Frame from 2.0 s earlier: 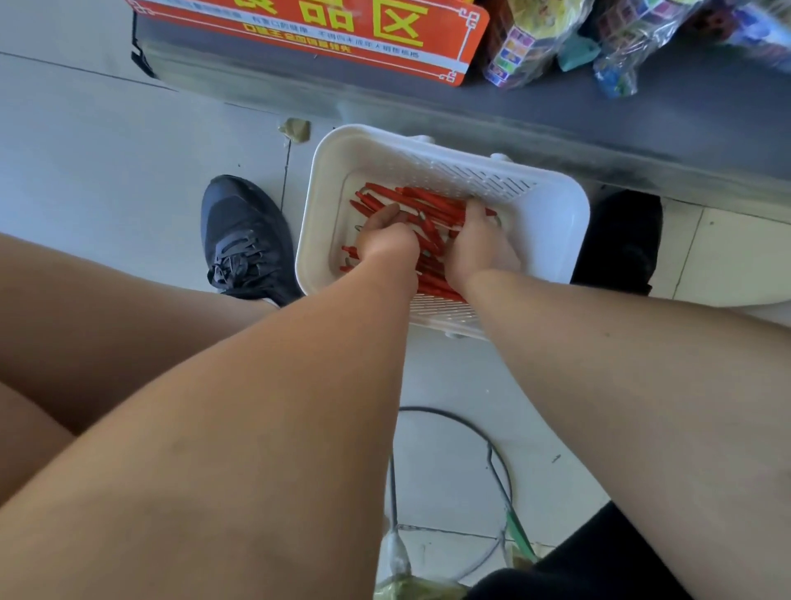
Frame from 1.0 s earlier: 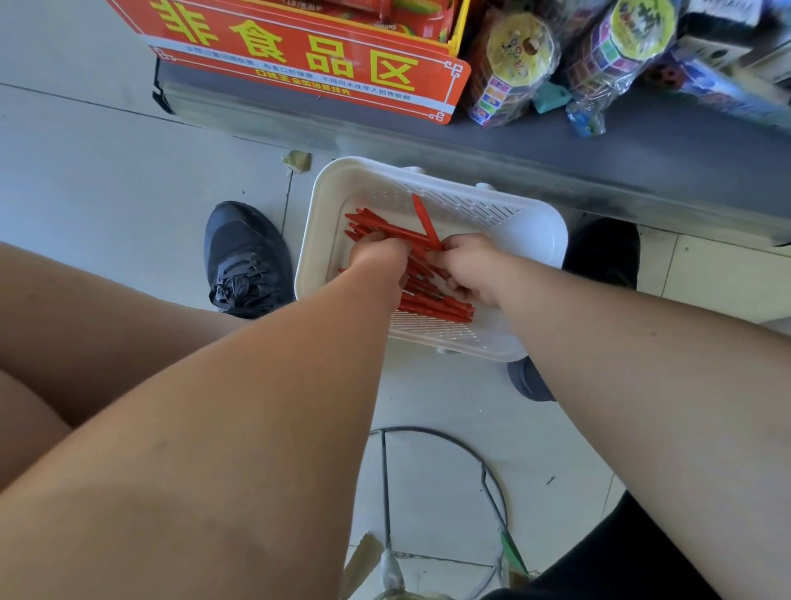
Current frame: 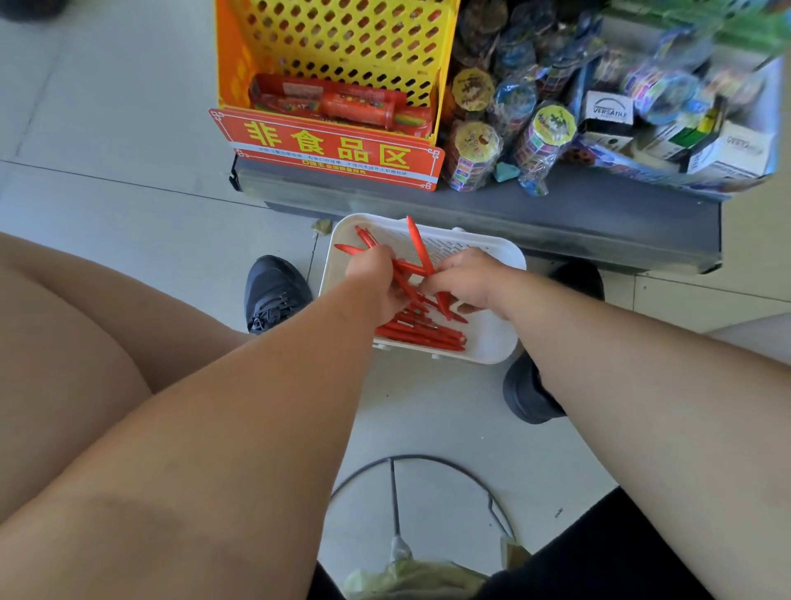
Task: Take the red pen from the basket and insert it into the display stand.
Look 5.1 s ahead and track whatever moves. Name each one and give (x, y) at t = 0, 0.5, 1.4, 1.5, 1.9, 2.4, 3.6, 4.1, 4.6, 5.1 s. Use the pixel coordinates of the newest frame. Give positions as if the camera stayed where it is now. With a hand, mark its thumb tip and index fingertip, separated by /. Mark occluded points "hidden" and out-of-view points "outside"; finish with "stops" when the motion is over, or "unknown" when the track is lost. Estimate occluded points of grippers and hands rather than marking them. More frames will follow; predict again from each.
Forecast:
red retractable pen: (424, 255) (457, 276) hidden hidden hidden hidden hidden hidden hidden hidden
red retractable pen: (389, 266) (414, 219) hidden hidden hidden hidden hidden hidden hidden hidden
red retractable pen: (383, 261) (402, 218) hidden hidden hidden hidden hidden hidden hidden hidden
left hand: (392, 265)/(401, 258) (412, 240)/(418, 234) unknown
right hand: (416, 288)/(420, 289) (452, 248)/(433, 250) unknown

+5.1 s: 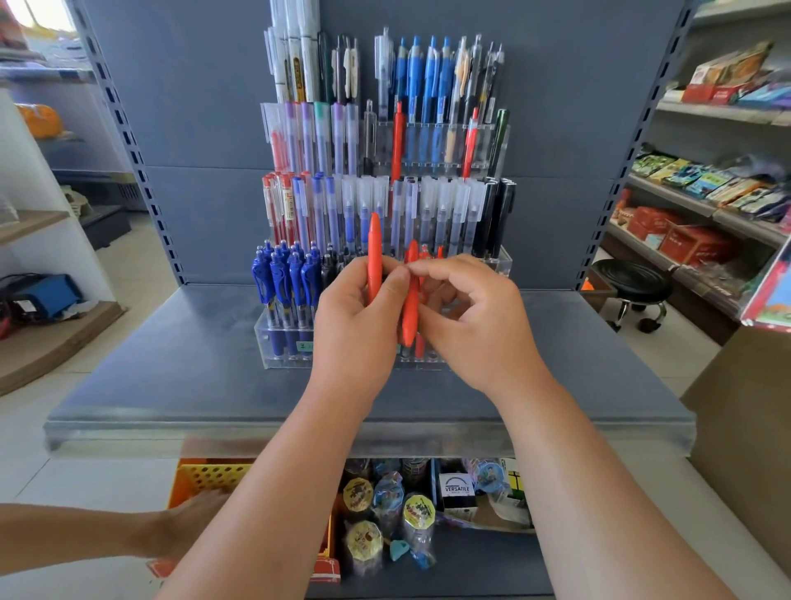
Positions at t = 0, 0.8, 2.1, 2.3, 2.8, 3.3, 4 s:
red retractable pen: (410, 297) (432, 259) (436, 282) (437, 286) hidden hidden (439, 289)
red retractable pen: (374, 266) (380, 274) (408, 304) (410, 301) (422, 287) (430, 256) (460, 269)
left hand: (398, 271)/(410, 282) (430, 284)/(415, 281) (408, 290)/(424, 274) (413, 291)/(418, 269) (412, 259)/(419, 244) (398, 275)/(429, 309) (403, 301)/(433, 307)
right hand: (404, 300)/(400, 268) (427, 270)/(433, 263) (442, 279)/(436, 268) (442, 288)/(438, 278) (417, 285)/(421, 264) (422, 285)/(420, 272) (458, 281)/(453, 265)

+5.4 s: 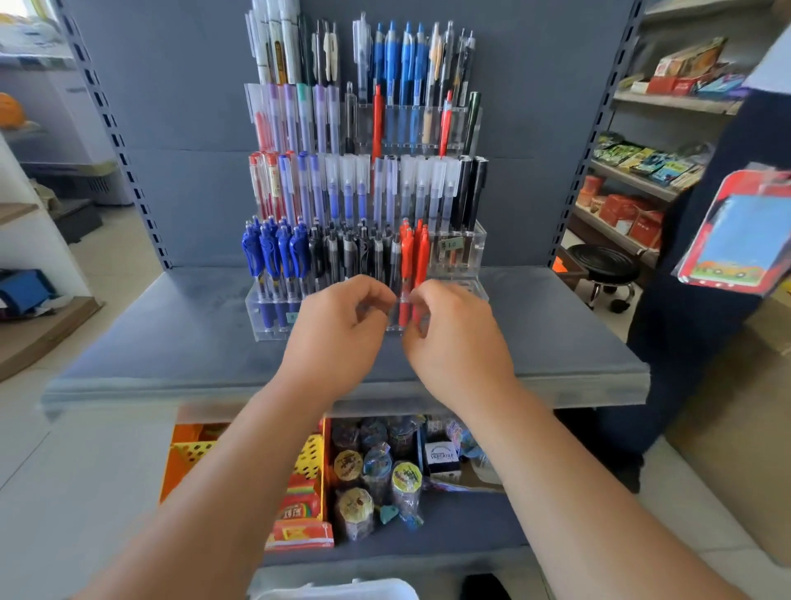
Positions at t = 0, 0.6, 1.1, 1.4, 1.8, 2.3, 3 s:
white plastic basket: (336, 593) (336, 593) (336, 593) (336, 593) outside stops
left hand: (371, 308)/(395, 295) (299, 592)/(324, 583) outside outside outside outside outside
right hand: (412, 316)/(407, 297) outside outside outside outside outside outside

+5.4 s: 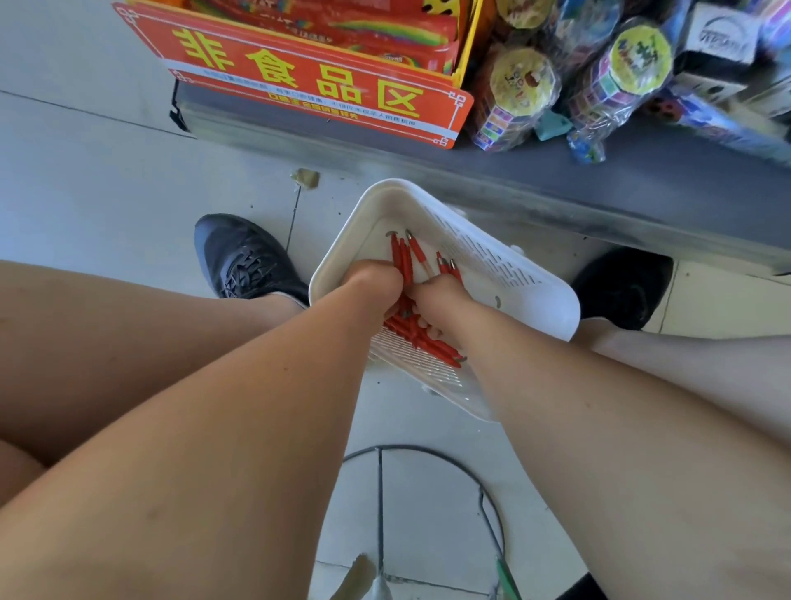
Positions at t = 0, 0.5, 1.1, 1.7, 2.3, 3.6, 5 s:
red retractable pen: hidden hidden hidden (422, 264) (440, 270) hidden hidden
red retractable pen: (405, 262) (402, 261) (397, 260) (392, 253) (418, 235) hidden hidden
red pen with grey band: (397, 256) (393, 254) (388, 252) (383, 246) (405, 225) hidden hidden
right hand: (404, 285)/(410, 307) (414, 308)/(408, 312) (415, 319)/(413, 326) (438, 303)/(428, 304) (402, 304)/(409, 335) unknown

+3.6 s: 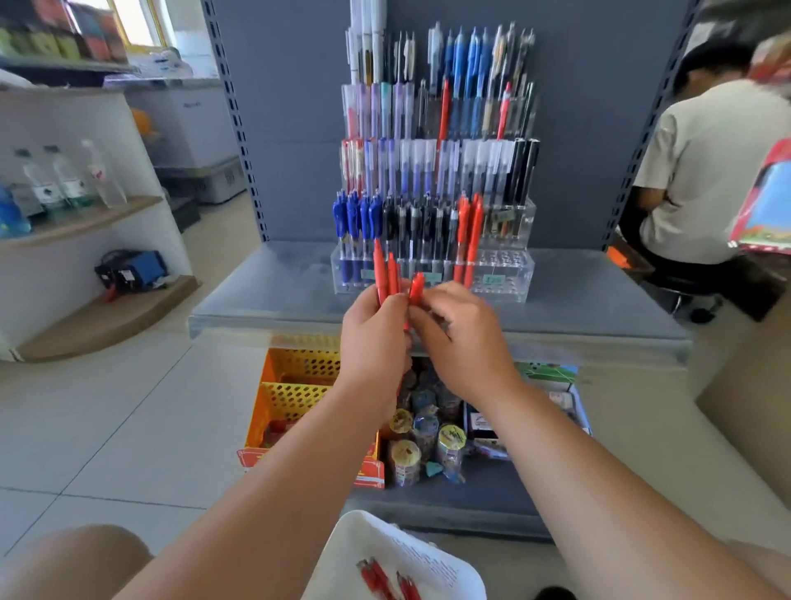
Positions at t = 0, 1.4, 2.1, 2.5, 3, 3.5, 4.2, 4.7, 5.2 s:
red retractable pen: (415, 294) (509, 182) (488, 201) (489, 208) hidden hidden hidden hidden hidden
red retractable pen: (393, 280) (469, 191) (456, 192) (474, 186) (477, 188) (492, 199) (497, 208) (488, 217) (485, 226)
red pen with grey band: (381, 273) (459, 185) (434, 189) (437, 188) (440, 185) (439, 187) (448, 193) (466, 193) (476, 203)
left hand: (400, 300)/(416, 294) (483, 203)/(493, 187) (475, 208)/(471, 200) (479, 204)/(475, 202) (485, 199)/(478, 199) (468, 204)/(471, 210) (474, 222)/(476, 217) (471, 220)/(489, 220) (463, 229)/(480, 192)
right hand: (411, 302)/(403, 312) (497, 211)/(494, 206) (476, 230)/(478, 228) (482, 244)/(482, 231) (486, 190)/(474, 195) (496, 185)/(488, 183) (502, 195)/(496, 190) (489, 209)/(488, 203) (484, 231)/(481, 231)

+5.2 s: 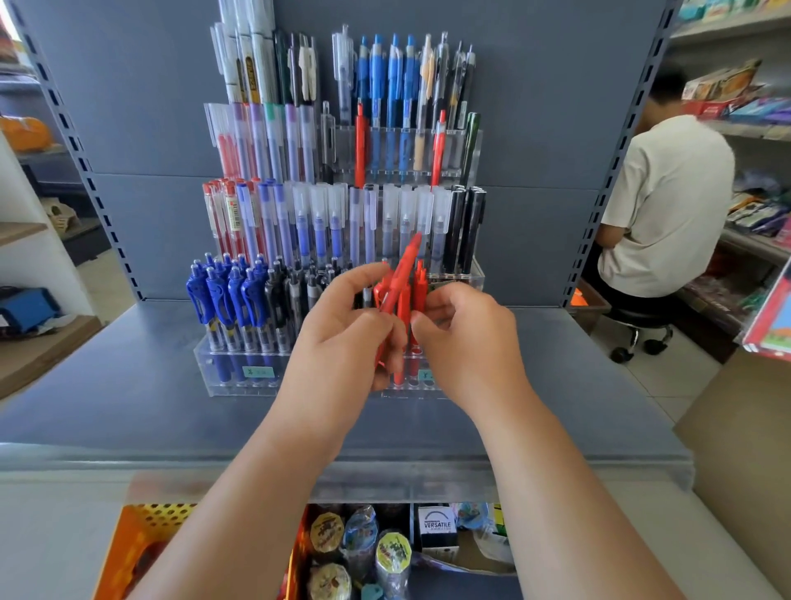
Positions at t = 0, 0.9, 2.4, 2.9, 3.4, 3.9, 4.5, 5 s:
red pen with grey band: (398, 283) (402, 262) (432, 290) (431, 288) (429, 287) (432, 288) (431, 299) (433, 305)
left hand: (381, 321)/(404, 267) (411, 288)/(441, 278) (390, 317)/(416, 320) (393, 314)/(426, 328) (397, 321)/(427, 332) (399, 321)/(429, 332) (400, 325)/(429, 336) (388, 333)/(413, 338)
right hand: (417, 310)/(414, 308) (410, 306)/(404, 313) (431, 310)/(428, 310) (431, 316)/(431, 306) (425, 307)/(429, 302) (432, 311)/(431, 304) (432, 324)/(433, 322) (446, 326)/(443, 320)

